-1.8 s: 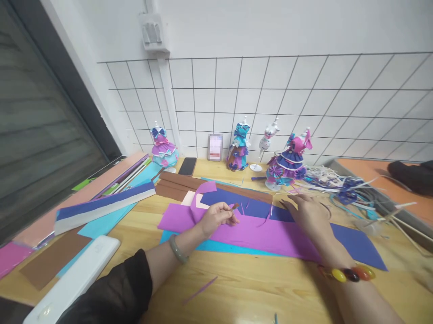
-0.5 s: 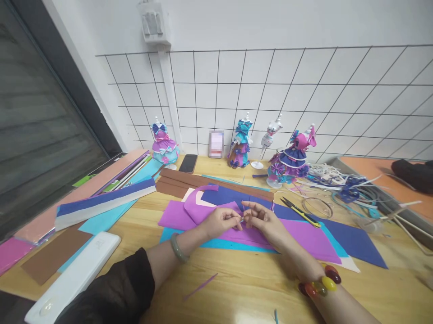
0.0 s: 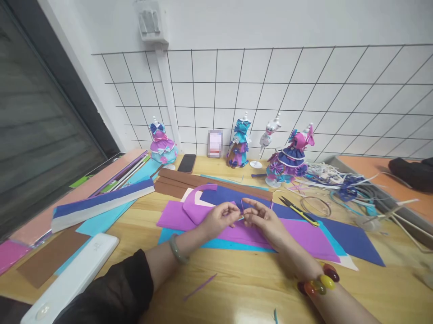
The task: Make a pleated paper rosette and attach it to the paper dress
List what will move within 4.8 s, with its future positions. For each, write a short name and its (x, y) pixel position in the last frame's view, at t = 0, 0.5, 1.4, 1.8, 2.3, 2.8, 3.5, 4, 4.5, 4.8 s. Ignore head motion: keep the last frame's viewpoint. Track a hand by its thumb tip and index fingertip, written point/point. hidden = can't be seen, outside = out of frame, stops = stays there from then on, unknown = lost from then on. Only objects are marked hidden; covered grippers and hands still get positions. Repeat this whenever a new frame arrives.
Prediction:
left hand: (240, 215)/(241, 213) (240, 214)/(238, 214) (238, 213)/(234, 205) (242, 219)/(238, 207) (240, 215)/(235, 204) (243, 218)/(241, 208) (240, 216)/(237, 212) stops

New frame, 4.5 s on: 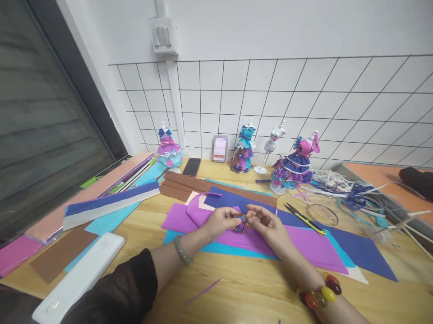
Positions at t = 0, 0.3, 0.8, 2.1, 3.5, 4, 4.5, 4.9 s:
left hand: (245, 222)/(242, 220) (244, 221)/(242, 219) (244, 222)/(242, 219) (243, 222)/(244, 219) (241, 219)/(239, 207) (243, 221)/(242, 210) (243, 222)/(241, 208) (247, 230)/(246, 215)

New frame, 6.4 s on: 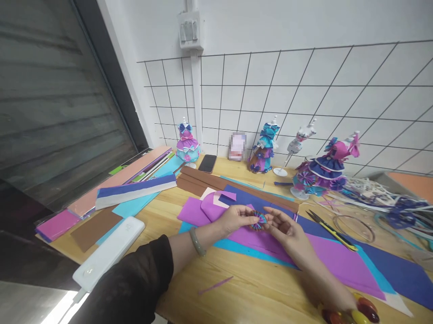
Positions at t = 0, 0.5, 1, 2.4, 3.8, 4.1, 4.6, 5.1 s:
left hand: (259, 221)/(260, 219) (261, 222)/(262, 221) (263, 223)/(263, 220) (262, 223)/(262, 221) (265, 229)/(262, 225) (261, 222)/(258, 218) stops

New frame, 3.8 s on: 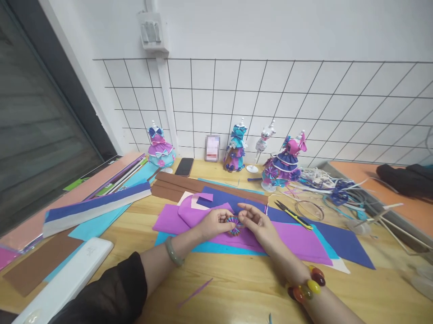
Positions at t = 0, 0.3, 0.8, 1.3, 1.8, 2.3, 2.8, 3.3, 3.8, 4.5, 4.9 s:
multicolored pleated paper rosette: (234, 225) (232, 220) (231, 220) (233, 220) (235, 218) (238, 215) (231, 217) (230, 216) (229, 213) (233, 219) (233, 218)
black and yellow scissors: (293, 214) (293, 214) (293, 214) (293, 214) (293, 214) (293, 214) (293, 214) (289, 210) (277, 213) (253, 218) (250, 219)
left hand: (239, 225)/(237, 221) (235, 219)/(234, 216) (237, 221)/(236, 218) (238, 221)/(239, 221) (237, 220)/(236, 218) (231, 209)/(233, 206) (236, 219)/(234, 216) (233, 217)/(231, 213) (232, 215)/(231, 210) (236, 225)/(237, 214) (236, 221)/(237, 217)
right hand: (240, 216)/(239, 205) (242, 213)/(240, 204) (237, 222)/(236, 207) (240, 217)/(238, 208) (242, 214)/(239, 205) (242, 213)/(241, 203) (246, 212)/(244, 203) (296, 214)/(290, 212) unknown

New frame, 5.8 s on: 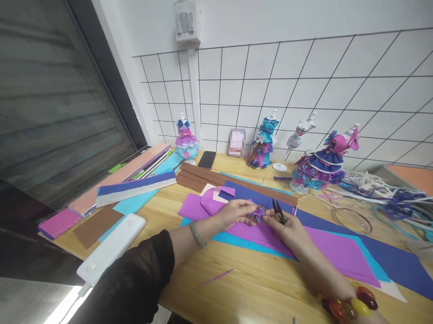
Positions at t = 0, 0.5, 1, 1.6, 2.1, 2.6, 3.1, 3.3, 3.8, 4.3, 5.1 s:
multicolored pleated paper rosette: (258, 213) (259, 210) (261, 213) (261, 217) (262, 217) (264, 216) (263, 217) (264, 219) stops
black and yellow scissors: (281, 215) (284, 213) (307, 220) (337, 230) stops
left hand: (257, 209)/(258, 210) (258, 211)/(256, 211) (260, 215)/(257, 214) (263, 220)/(261, 220) (262, 217)/(258, 217) (262, 216)/(259, 218) (260, 214)/(258, 214) (262, 219)/(261, 217) (263, 227)/(261, 219) (263, 223)/(259, 222) (262, 223)/(258, 222)
right hand: (262, 216)/(265, 216) (271, 211)/(271, 213) (310, 211)/(315, 211) (263, 218)/(263, 208) (262, 218)/(261, 207) (260, 218)/(260, 206) (260, 218)/(260, 205) (260, 220)/(259, 205) stops

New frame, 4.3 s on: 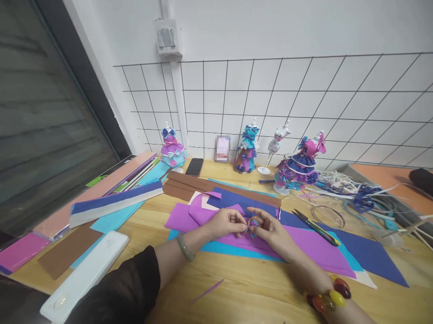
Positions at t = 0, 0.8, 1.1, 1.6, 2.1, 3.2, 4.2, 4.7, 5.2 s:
left hand: (250, 228)/(247, 227) (249, 228)/(246, 228) (248, 227)/(244, 227) (250, 229)/(245, 228) (250, 228)/(246, 228) (250, 228)/(245, 228) (249, 226)/(244, 225) (248, 223)/(244, 216) (251, 231)/(246, 228)
right hand: (249, 226)/(246, 210) (250, 226)/(248, 211) (251, 225)/(247, 209) (250, 226)/(247, 210) (252, 226)/(250, 213) (249, 227)/(246, 212) (254, 222)/(250, 212) (249, 221)/(250, 212) (248, 222)/(246, 223)

